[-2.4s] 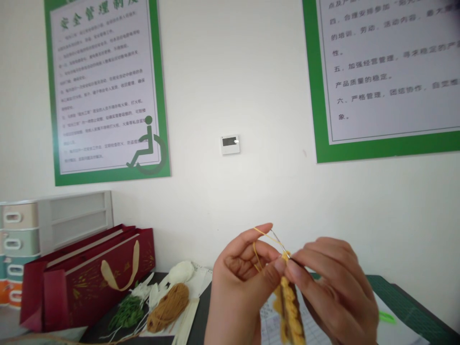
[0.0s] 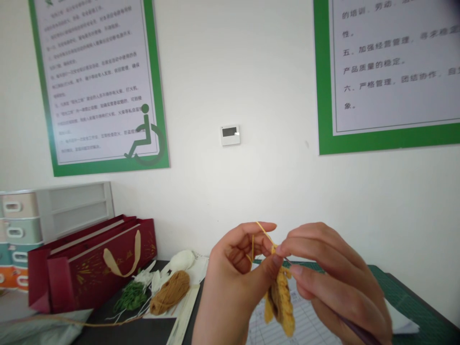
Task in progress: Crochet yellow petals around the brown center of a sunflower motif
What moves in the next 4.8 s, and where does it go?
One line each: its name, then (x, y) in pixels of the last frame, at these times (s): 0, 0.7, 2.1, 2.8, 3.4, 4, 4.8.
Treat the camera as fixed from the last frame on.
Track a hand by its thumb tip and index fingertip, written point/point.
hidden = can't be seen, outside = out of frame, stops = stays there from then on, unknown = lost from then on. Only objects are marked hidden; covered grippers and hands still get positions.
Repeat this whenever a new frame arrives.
dark-handled crochet hook: (327, 303) (326, 287) (321, 231) (325, 229) (328, 223) (327, 229) (338, 234)
crocheted sunflower motif: (279, 295) (275, 269) (282, 302) (282, 267) (282, 245) (268, 253) (276, 248)
left hand: (293, 252)/(275, 228) (280, 239)/(267, 217) (299, 282)/(294, 256) (289, 237)/(280, 214) (295, 230)/(278, 207) (292, 241)/(278, 213) (297, 235)/(279, 205)
right hand: (292, 278)/(287, 283) (297, 255)/(289, 258) (321, 224)/(311, 240) (290, 223)/(286, 223) (299, 216)/(298, 218) (283, 231)/(287, 227) (300, 221)/(310, 226)

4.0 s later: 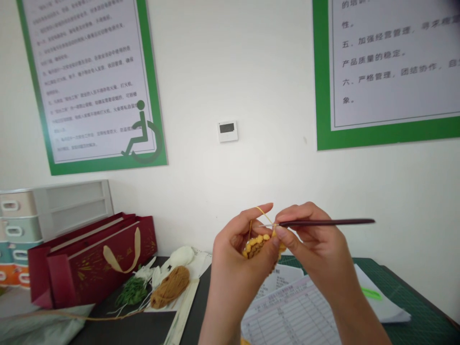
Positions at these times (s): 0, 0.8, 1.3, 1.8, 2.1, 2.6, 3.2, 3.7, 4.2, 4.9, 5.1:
dark-handled crochet hook: (321, 223) (331, 228) (324, 228) (329, 235) (332, 246) (326, 233) (324, 217) (334, 222) (321, 221) (356, 255) (355, 259)
crocheted sunflower motif: (262, 247) (270, 243) (262, 240) (262, 250) (271, 269) (275, 279) (262, 265) (259, 263) (257, 267) (252, 269) (252, 272)
left hand: (285, 235)/(272, 208) (291, 229)/(273, 200) (283, 226)/(264, 205) (284, 231)/(262, 207) (288, 240)/(266, 209) (296, 243)/(266, 205) (286, 245)/(264, 211) (289, 246)/(264, 212) (291, 249)/(267, 217) (282, 249)/(264, 223) (282, 251)/(263, 224)
right hand: (277, 226)/(281, 222) (294, 216)/(304, 220) (288, 220)/(293, 222) (291, 228)/(289, 228) (294, 237)/(292, 236) (301, 232)/(297, 231) (309, 221)/(301, 225) (306, 229)/(297, 230) (308, 227)/(299, 229) (307, 252)/(297, 252) (307, 255)/(299, 257)

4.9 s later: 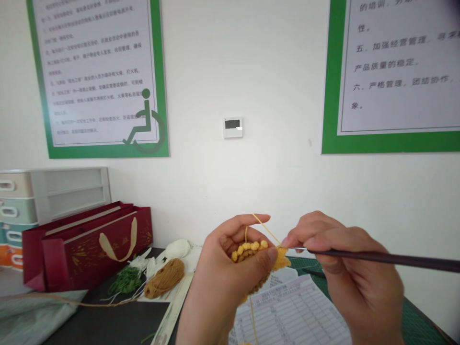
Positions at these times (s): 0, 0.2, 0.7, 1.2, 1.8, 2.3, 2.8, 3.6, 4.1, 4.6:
dark-handled crochet hook: (370, 257) (369, 261) (341, 292) (312, 280) (320, 226) (371, 259) (317, 228) (308, 273) (322, 224) (347, 223)
crocheted sunflower motif: (257, 265) (257, 268) (255, 261) (254, 250) (257, 255) (277, 293) (270, 281) (261, 259) (265, 268) (263, 268)
left hand: (290, 247)/(270, 220) (290, 248)/(269, 221) (285, 241)/(261, 210) (278, 232)/(259, 206) (284, 235)/(269, 214) (297, 267)/(286, 224) (297, 267)/(291, 254) (293, 244)/(273, 215) (296, 252)/(279, 225) (293, 254)/(281, 235)
right hand: (315, 251)/(308, 250) (316, 254)/(310, 255) (294, 261)/(288, 259) (287, 246)/(281, 248) (297, 221)/(297, 234) (332, 253)/(330, 254) (316, 215)/(310, 240) (288, 250)/(288, 249) (311, 225)/(302, 229) (327, 233)/(316, 235)

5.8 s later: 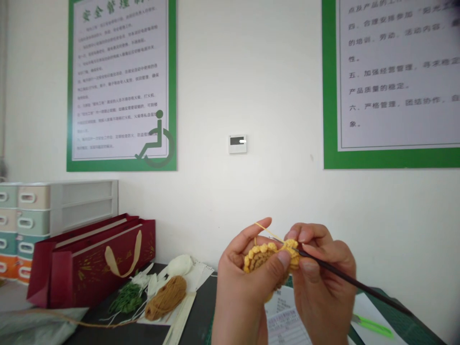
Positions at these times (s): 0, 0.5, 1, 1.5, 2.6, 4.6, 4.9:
dark-handled crochet hook: (345, 278) (361, 279) (323, 246) (366, 275) (352, 309) hidden hidden
crocheted sunflower motif: (271, 263) (260, 257) (262, 258) (282, 290) (281, 291) hidden hidden
yellow yarn ball: hidden hidden hidden hidden hidden (316, 319) (305, 294)
left hand: (293, 247)/(269, 221) (282, 244)/(268, 226) (285, 247)/(269, 230) (301, 276)/(287, 240) (309, 281)/(293, 255) unknown
right hand: (300, 255)/(304, 257) (307, 253)/(302, 254) (299, 238)/(300, 247) (320, 266)/(320, 267) (309, 278)/(316, 287) (311, 297)/(308, 287) (303, 279)/(303, 275)

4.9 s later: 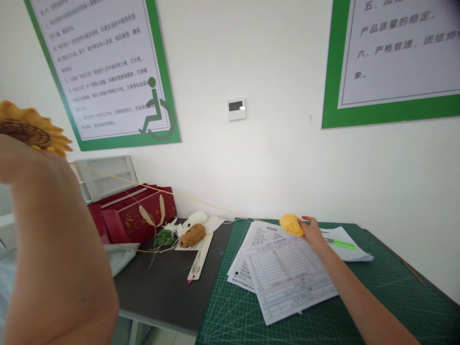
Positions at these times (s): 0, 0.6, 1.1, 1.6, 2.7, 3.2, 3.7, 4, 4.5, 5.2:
dark-handled crochet hook: hidden (275, 185) (295, 179) (298, 179) (312, 176) (303, 176) stops
crocheted sunflower motif: hidden (248, 197) (264, 190) (265, 199) (276, 191) (274, 197) (270, 196) (269, 196) (269, 192) (265, 189)
yellow yarn ball: (292, 225) (269, 231) stops
right hand: (291, 216)/(292, 214) (264, 193)/(259, 183) (269, 176)/(270, 178) (271, 177)/(272, 179) (283, 173)/(285, 177) (278, 176)/(280, 179) (276, 177)/(277, 179) (275, 176)/(276, 179) (277, 172)/(278, 174) (278, 173)/(280, 175)

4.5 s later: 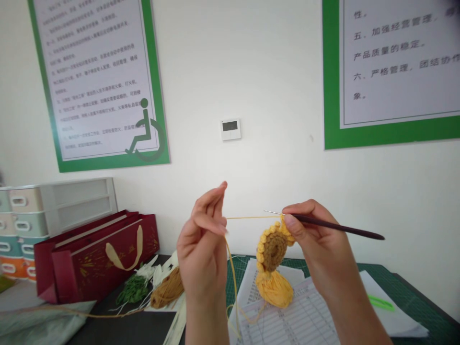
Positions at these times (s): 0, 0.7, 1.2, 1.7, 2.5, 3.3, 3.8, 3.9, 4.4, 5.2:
dark-handled crochet hook: (325, 224) (329, 229) (328, 232) (333, 231) (337, 246) (331, 214) (365, 227) (365, 238) (344, 289) (360, 270)
crocheted sunflower motif: (275, 247) (268, 244) (268, 254) (262, 245) (273, 266) (266, 269) (265, 270) (265, 270) (260, 264) (264, 266)
left hand: (225, 218)/(232, 226) (286, 231)/(255, 190) (293, 239)/(255, 190) (287, 235)/(253, 192) (295, 241)/(258, 193) (284, 238)/(264, 206) stops
right hand: (285, 214)/(285, 216) (287, 217)/(289, 219) (293, 225)/(288, 226) (288, 225)/(291, 226) (297, 234)/(297, 236) (308, 222)/(302, 226) (309, 235)/(302, 237) (306, 238)/(300, 242) (295, 253)/(287, 257) (305, 249)/(299, 250)

